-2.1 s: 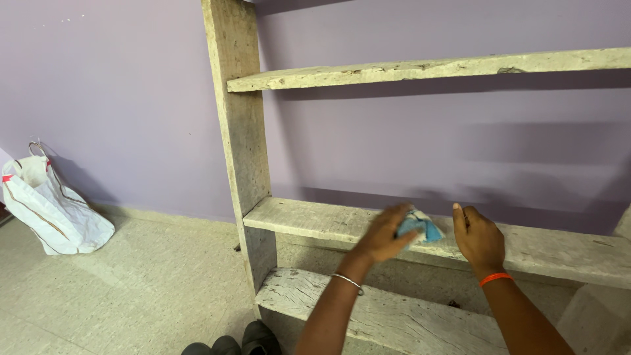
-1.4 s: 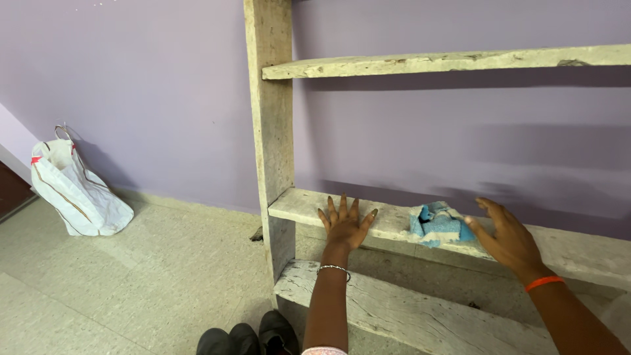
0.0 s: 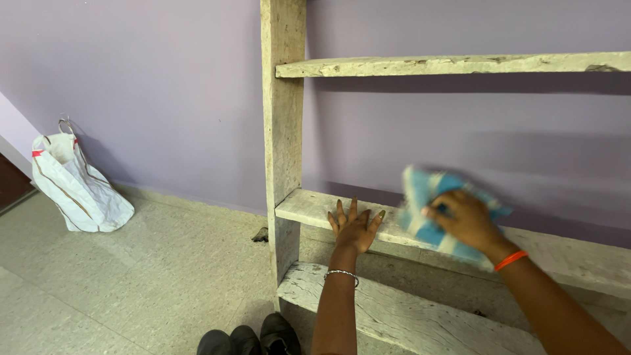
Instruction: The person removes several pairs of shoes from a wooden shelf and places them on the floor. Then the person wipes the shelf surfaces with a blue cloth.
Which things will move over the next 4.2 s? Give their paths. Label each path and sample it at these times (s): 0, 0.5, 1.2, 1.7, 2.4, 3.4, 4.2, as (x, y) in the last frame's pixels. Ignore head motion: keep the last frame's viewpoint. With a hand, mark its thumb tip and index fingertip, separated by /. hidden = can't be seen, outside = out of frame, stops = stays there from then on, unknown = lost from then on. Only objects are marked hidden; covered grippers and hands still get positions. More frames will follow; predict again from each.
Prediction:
blue and white striped cloth: (440, 209) (442, 224) (420, 230) (448, 220) (411, 237) (337, 214) (316, 205)
left hand: (382, 215)/(368, 211) (382, 213)/(367, 203) (382, 214)/(365, 199) (383, 215)/(365, 202) (379, 214)/(360, 200) (330, 217)/(326, 207) (303, 204)/(304, 204)
right hand: (432, 210)/(437, 203) (404, 229)/(406, 225) (428, 232)/(421, 225) (428, 230)/(424, 220) (436, 214)/(434, 210) (430, 215)/(436, 222) (433, 216)/(439, 222)

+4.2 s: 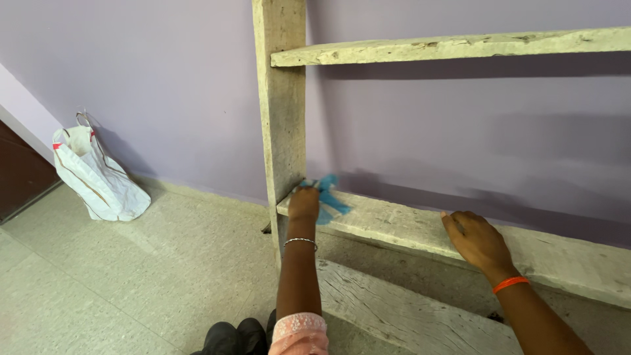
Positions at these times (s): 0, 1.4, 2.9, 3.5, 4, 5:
blue and white striped cloth: (323, 198) (416, 218) (402, 208) (504, 241) (490, 236) outside
left hand: (310, 197)/(311, 197) (409, 192)/(402, 176) (376, 205)/(365, 198) stops
right hand: (444, 216)/(452, 221) (430, 233)/(431, 213) (405, 222)/(411, 208) (510, 250)/(515, 247) (477, 246)/(473, 225) outside

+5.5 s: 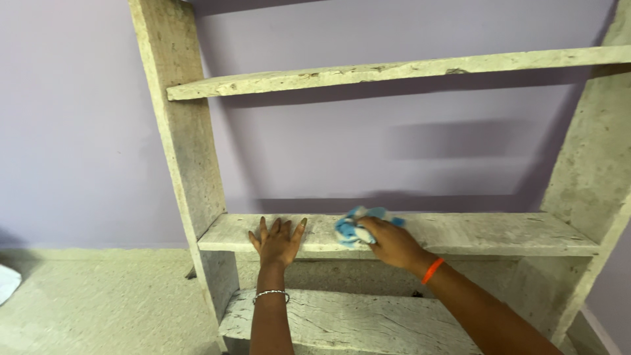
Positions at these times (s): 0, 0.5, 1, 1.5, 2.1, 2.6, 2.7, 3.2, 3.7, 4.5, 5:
blue and white striped cloth: (361, 226) (354, 229) (354, 229) (354, 234) (352, 232) (313, 230) (289, 228) (333, 224) (262, 223) (218, 220) (222, 223)
left hand: (303, 224)/(289, 222) (301, 224)/(287, 221) (308, 224)/(292, 208) (342, 253)/(337, 242) (369, 257)/(369, 229) (299, 249)/(309, 232) (283, 238)/(291, 221) (323, 239)/(334, 228) (253, 231)/(264, 208) (213, 239)/(213, 235) (242, 244)/(238, 242)
right hand: (368, 245)/(357, 223) (375, 213)/(377, 210) (369, 219)/(376, 208) (369, 222)/(375, 211) (371, 219)/(376, 211) (370, 220)/(376, 214) (368, 221)/(375, 215) (369, 221)/(377, 215) (368, 225)/(378, 218) (367, 225)/(378, 229) (366, 224)/(378, 229)

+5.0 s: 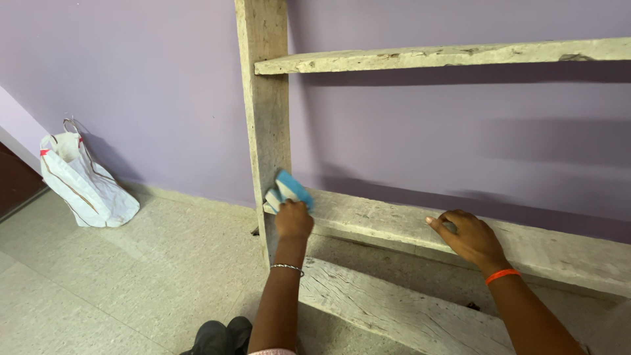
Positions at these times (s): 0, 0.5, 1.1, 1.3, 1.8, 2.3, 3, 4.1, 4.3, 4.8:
blue and white striped cloth: (288, 192) (426, 220) (412, 221) (411, 220) (397, 216) (504, 226) (514, 225) (478, 227) (418, 219) (405, 223)
left hand: (303, 214)/(299, 212) (405, 223)/(419, 213) (382, 219)/(367, 201) (383, 216)/(367, 202) (380, 213)/(369, 202) (382, 214)/(369, 208) (379, 215)/(366, 209) (384, 215)/(370, 208) (382, 215)/(368, 207) (381, 213)/(364, 199)
right hand: (428, 220)/(441, 228) (429, 221)/(444, 194) (424, 229)/(437, 213) (425, 230)/(436, 211) (395, 234)/(393, 217) (512, 241)/(511, 222) (540, 246)/(529, 233) (487, 253)/(485, 234) (425, 242)/(421, 221) (426, 211)/(430, 207)

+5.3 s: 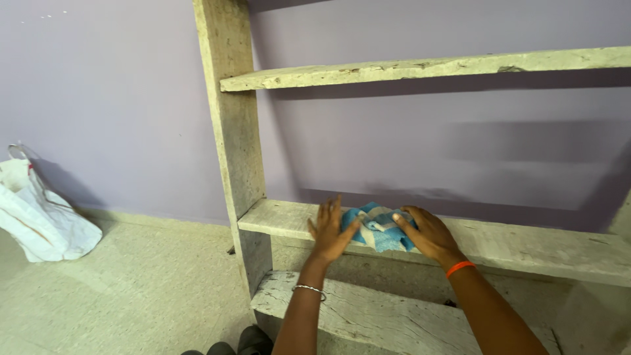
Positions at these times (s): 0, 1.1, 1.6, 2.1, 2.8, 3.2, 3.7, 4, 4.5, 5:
blue and white striped cloth: (381, 228) (332, 211) (334, 213) (335, 212) (294, 207) (265, 207) (303, 200) (295, 204) (324, 206) (342, 210)
left hand: (361, 217)/(338, 193) (334, 224)/(330, 208) (339, 224)/(335, 210) (336, 223)/(332, 214) (292, 217)/(291, 209) (258, 221)/(255, 215) (292, 212)/(290, 199) (307, 222)/(303, 209) (333, 221)/(330, 208) (327, 207)/(325, 196)
right hand: (396, 216)/(405, 209) (395, 219)/(406, 219) (376, 212)/(381, 213) (343, 218)/(359, 218) (340, 221)/(357, 215) (339, 221)/(356, 216) (341, 220)/(358, 215) (342, 218)/(359, 214) (342, 215)/(359, 198) (338, 230)/(343, 208)

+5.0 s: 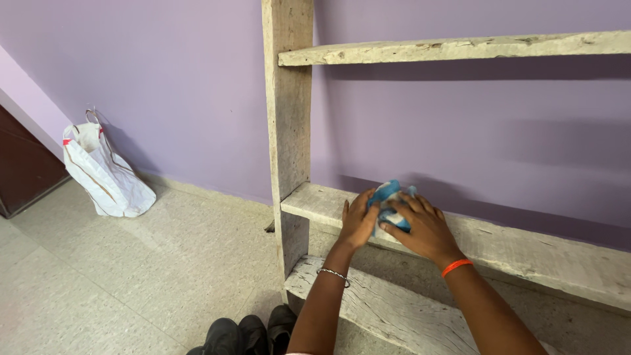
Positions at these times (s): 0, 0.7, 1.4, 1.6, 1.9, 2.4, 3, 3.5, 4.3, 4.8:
blue and white striped cloth: (391, 205) (399, 210) (434, 236) (431, 237) (478, 206) (431, 226) (447, 224) (482, 230) (552, 243) (549, 246)
left hand: (376, 200)/(374, 188) (391, 204)/(372, 192) (394, 208)/(377, 196) (395, 208)/(378, 196) (397, 209)/(379, 197) (397, 208)/(379, 199) (398, 212)/(382, 199) (401, 214)/(379, 197) (501, 249)/(473, 219) (501, 255)/(471, 220)
right hand: (384, 226)/(392, 203) (401, 230)/(400, 220) (445, 262)/(438, 220) (447, 261)/(434, 240) (492, 205)/(493, 189) (427, 240)/(434, 222) (458, 235)/(450, 223) (491, 250)/(485, 231) (563, 271)/(547, 249) (577, 264)/(558, 252)

